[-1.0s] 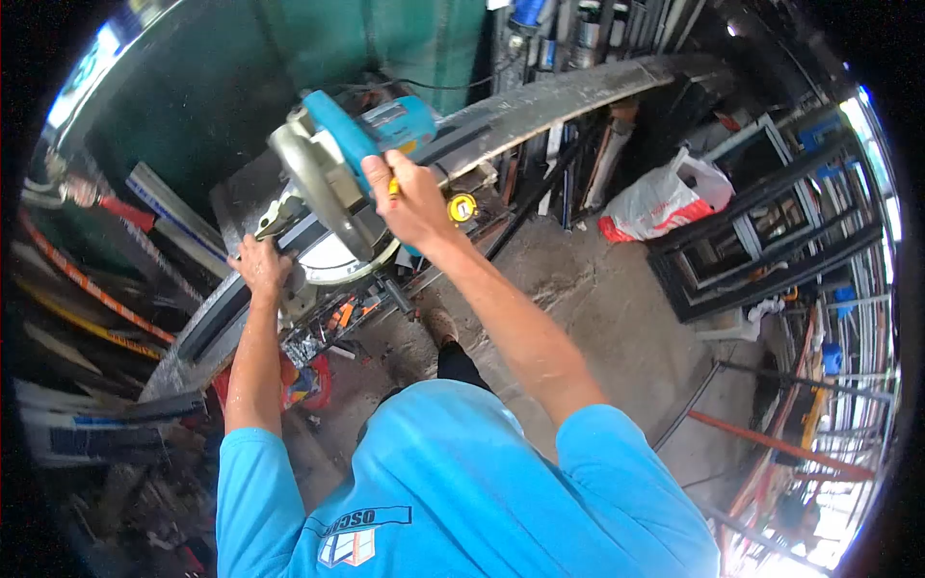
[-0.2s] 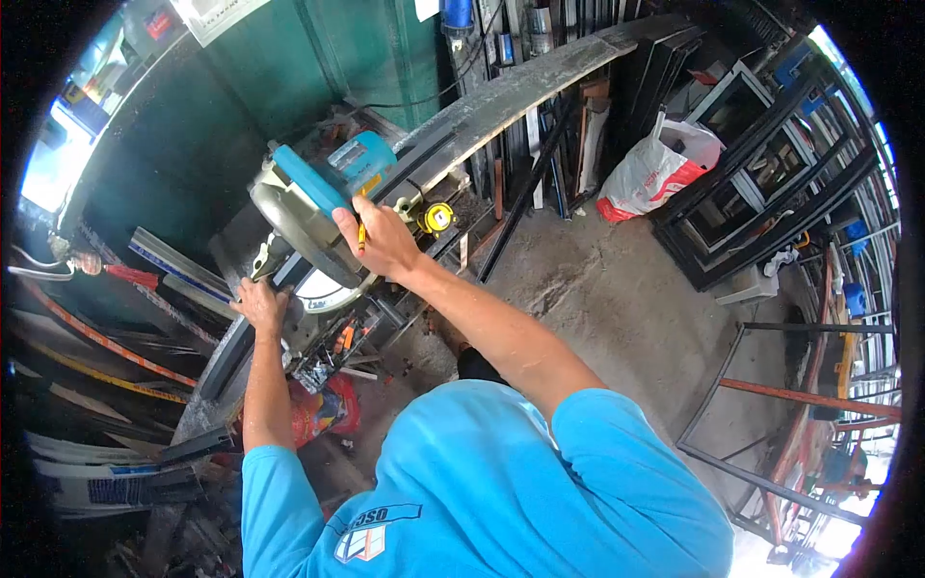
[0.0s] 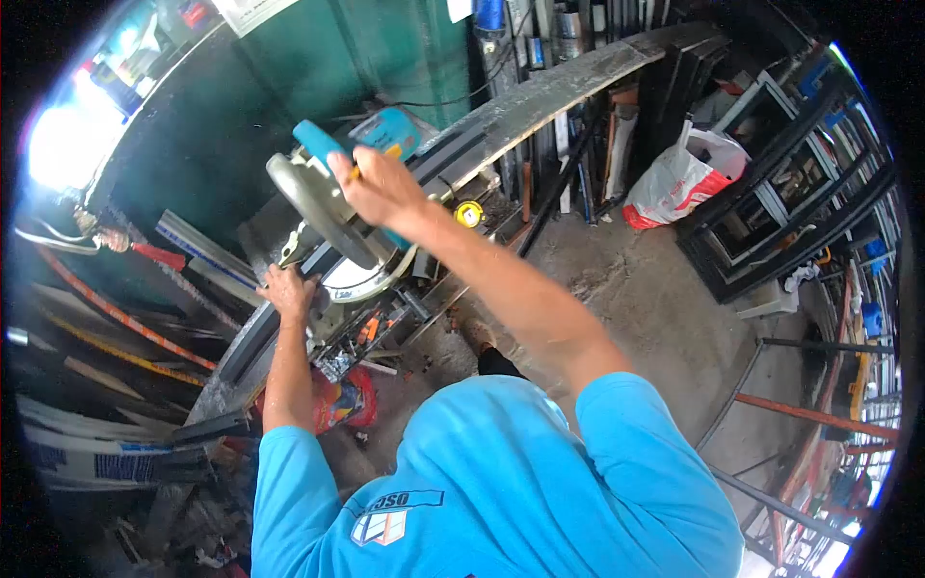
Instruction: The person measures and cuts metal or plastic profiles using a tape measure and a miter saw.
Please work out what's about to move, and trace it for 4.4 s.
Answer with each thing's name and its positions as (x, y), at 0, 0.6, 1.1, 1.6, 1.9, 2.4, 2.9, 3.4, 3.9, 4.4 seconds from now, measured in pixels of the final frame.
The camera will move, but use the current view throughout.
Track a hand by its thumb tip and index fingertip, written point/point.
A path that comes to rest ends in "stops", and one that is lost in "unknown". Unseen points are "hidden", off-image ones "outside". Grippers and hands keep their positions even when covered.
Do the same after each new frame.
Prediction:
teal miter saw head with blade guard: (340, 181) (307, 139) stops
short dark grey profile piece: (445, 155) (445, 155) (419, 186) (406, 269) (333, 430) (365, 383) (358, 379) (351, 375) stops
yellow pencil: (354, 172) (428, 122) (447, 155) (470, 201) (363, 402) hidden hidden hidden (325, 472) (368, 381)
left hand: (315, 279)/(294, 270) (311, 283)/(299, 276) (456, 493)/(447, 491) (375, 448)/(382, 451) (398, 462)/(407, 465) (467, 556)/(476, 555) (450, 537)/(460, 535) (431, 533)/(438, 529) (322, 475)/(338, 462) (295, 411)/(289, 402)
right hand: (331, 155)/(355, 178) (410, 126)/(416, 121) (463, 139)/(452, 129) (458, 227)/(455, 215) (357, 411)/(360, 403) (379, 389)/(379, 397) (380, 360)/(375, 370) (388, 393)/(392, 397) (329, 484)/(312, 474) (352, 394)/(353, 382)

